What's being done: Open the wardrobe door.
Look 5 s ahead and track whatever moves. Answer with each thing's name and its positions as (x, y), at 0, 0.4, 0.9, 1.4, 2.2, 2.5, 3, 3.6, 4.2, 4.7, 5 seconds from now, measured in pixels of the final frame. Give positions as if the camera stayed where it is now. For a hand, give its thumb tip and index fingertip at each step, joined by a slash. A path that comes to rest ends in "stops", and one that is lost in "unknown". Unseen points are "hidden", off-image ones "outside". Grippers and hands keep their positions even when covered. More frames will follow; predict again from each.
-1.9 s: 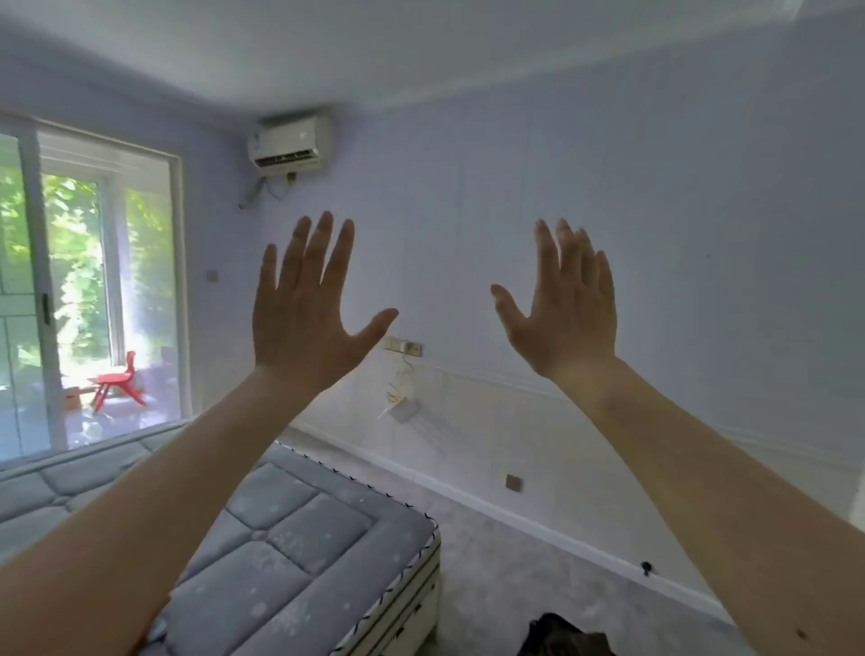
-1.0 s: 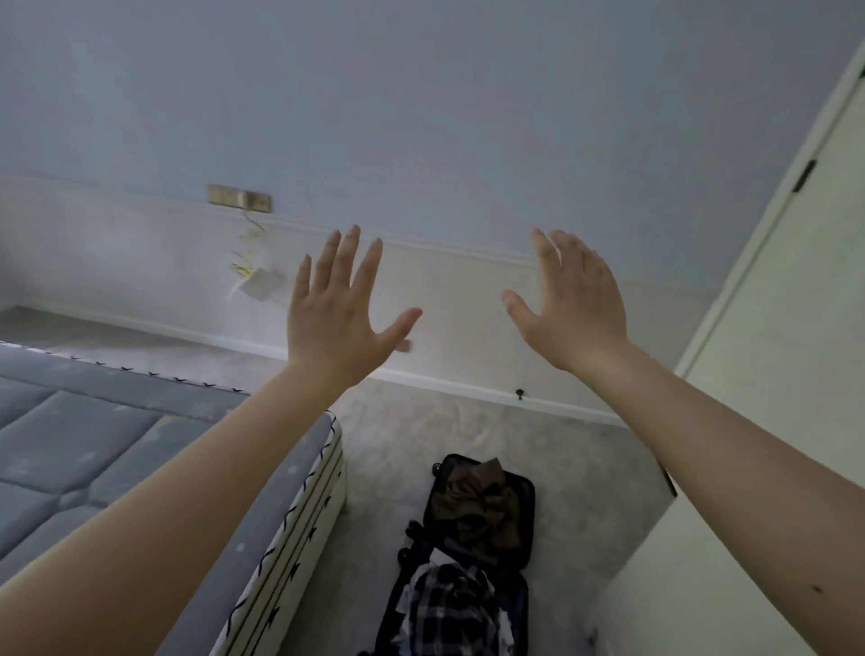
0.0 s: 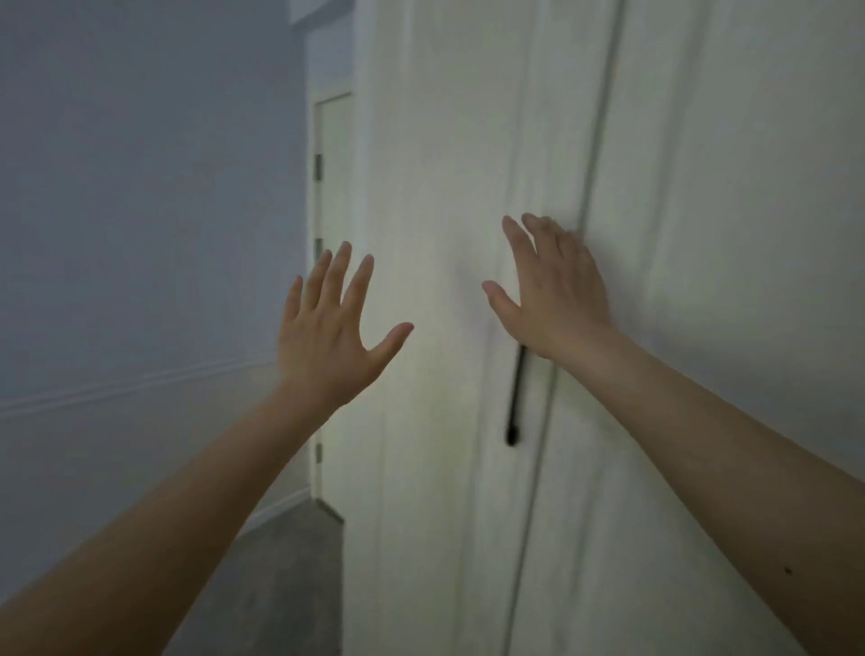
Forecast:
white wardrobe door (left-hinged): (716, 311) (716, 311) (716, 311) (808, 389) outside outside hidden hidden hidden hidden hidden
left hand: (408, 320)/(364, 255) (681, 354)/(627, 271) outside outside outside outside outside outside outside/(310, 616) outside/(399, 603) outside
right hand: (488, 278)/(511, 213) (855, 294)/outside outside outside outside unknown

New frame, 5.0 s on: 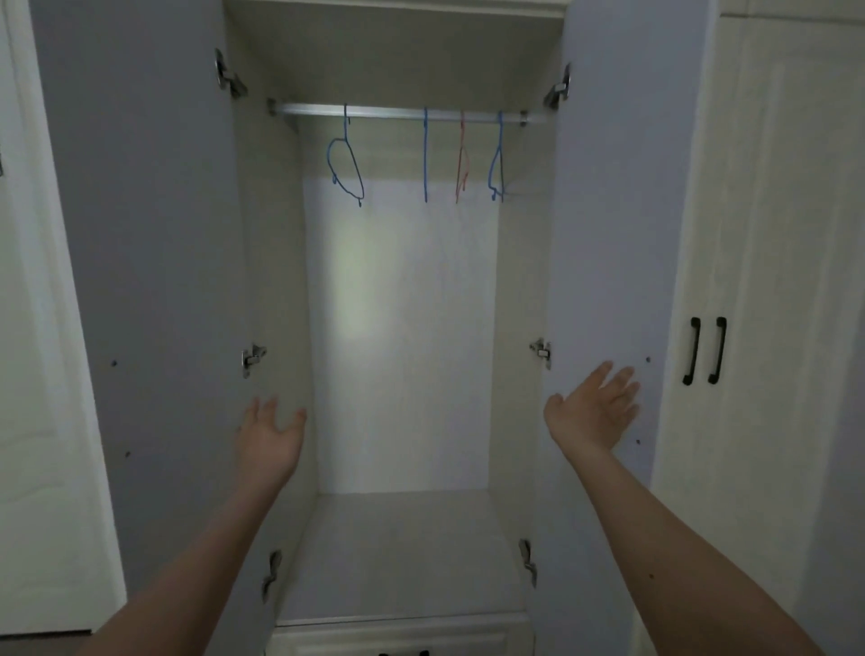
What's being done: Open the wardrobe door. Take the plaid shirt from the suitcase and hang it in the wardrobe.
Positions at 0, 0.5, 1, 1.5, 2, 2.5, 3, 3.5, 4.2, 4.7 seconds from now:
left hand: (300, 411)/(272, 399) (353, 377)/(335, 354) (239, 390)/(214, 365) outside outside outside outside outside outside outside
right hand: (561, 397)/(615, 365) (478, 364)/(506, 332) (335, 368)/(356, 336) outside outside outside outside outside outside outside

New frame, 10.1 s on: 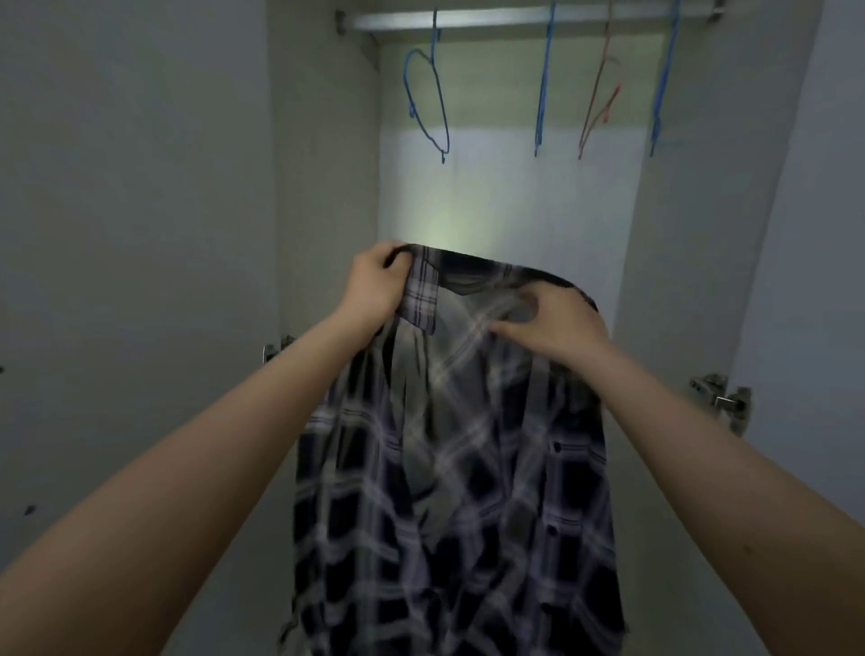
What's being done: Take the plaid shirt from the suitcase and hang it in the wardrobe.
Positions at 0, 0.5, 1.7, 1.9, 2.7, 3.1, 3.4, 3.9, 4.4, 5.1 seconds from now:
black and white plaid shirt: (457, 460) (516, 409) (474, 337) (473, 342) (486, 337) (473, 336) (478, 335) (503, 320) (453, 309) (433, 304)
left hand: (403, 250)/(421, 251) (478, 207)/(474, 232) (435, 237)/(441, 251) (437, 221)/(460, 260) (444, 247)/(455, 253) (453, 274)/(452, 274) (441, 262)/(437, 258) (450, 240)/(443, 258) (462, 215)/(458, 232) (449, 219)/(440, 225)
right hand: (491, 319)/(516, 302) (591, 270)/(611, 249) (545, 237)/(537, 249) (545, 239)/(536, 247) (523, 274)/(521, 281) (522, 253)/(525, 263) (512, 255)/(521, 268) (522, 249)/(529, 259) (588, 106)/(566, 130) (552, 77)/(531, 79)

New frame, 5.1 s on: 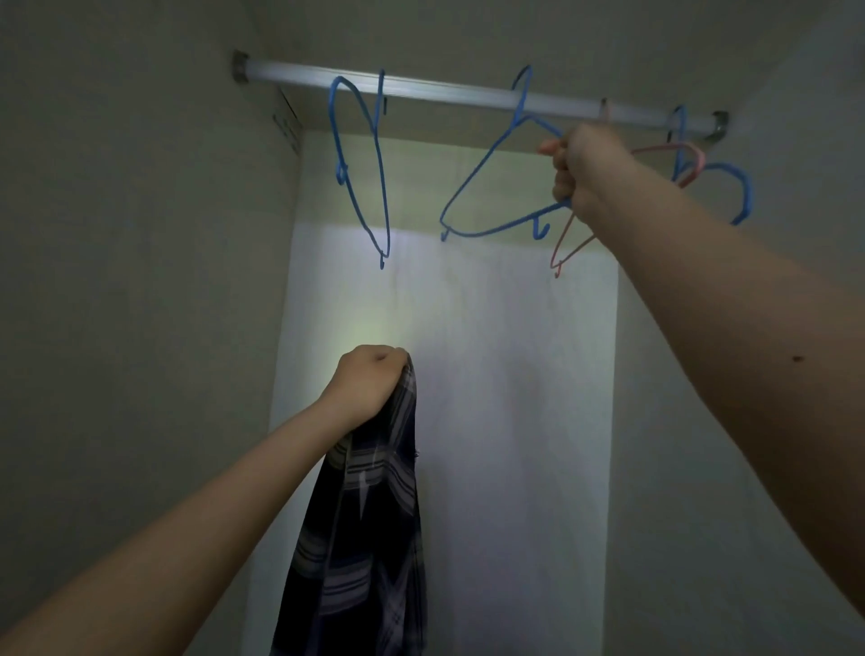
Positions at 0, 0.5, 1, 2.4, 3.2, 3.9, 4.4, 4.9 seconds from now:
black and white plaid shirt: (362, 527) (342, 530) outside hidden hidden hidden hidden hidden
blue clothes hanger: (514, 176) (503, 172) (464, 338) hidden hidden hidden hidden hidden
left hand: (397, 354)/(382, 366) (373, 377)/(348, 390) (365, 455)/(325, 490) unknown
right hand: (570, 153)/(543, 149) (547, 162)/(517, 167) (553, 388)/(522, 378) unknown

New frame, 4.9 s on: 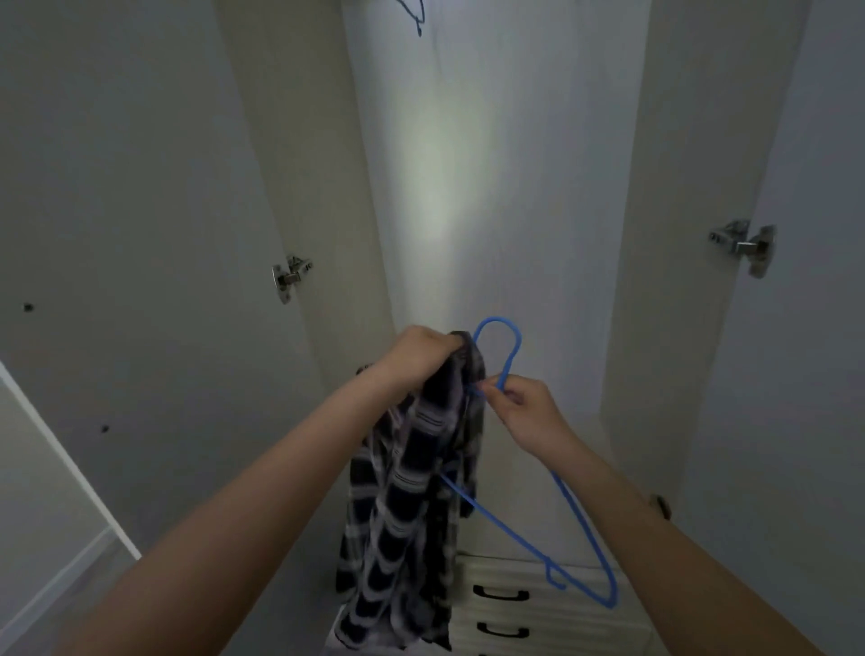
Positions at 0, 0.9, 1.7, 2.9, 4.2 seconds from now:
black and white plaid shirt: (412, 494) (402, 459) (440, 469) (440, 461) (495, 446)
blue clothes hanger: (493, 453) (473, 333) (453, 366) (453, 355) (476, 347)
left hand: (459, 339)/(450, 356) (397, 290)/(400, 305) (363, 314)/(372, 332) (367, 303)/(359, 300) (349, 292)/(366, 300)
right hand: (482, 385)/(472, 393) (551, 404)/(535, 390) (562, 327)/(551, 333) (582, 322)/(587, 329) (556, 296)/(583, 327)

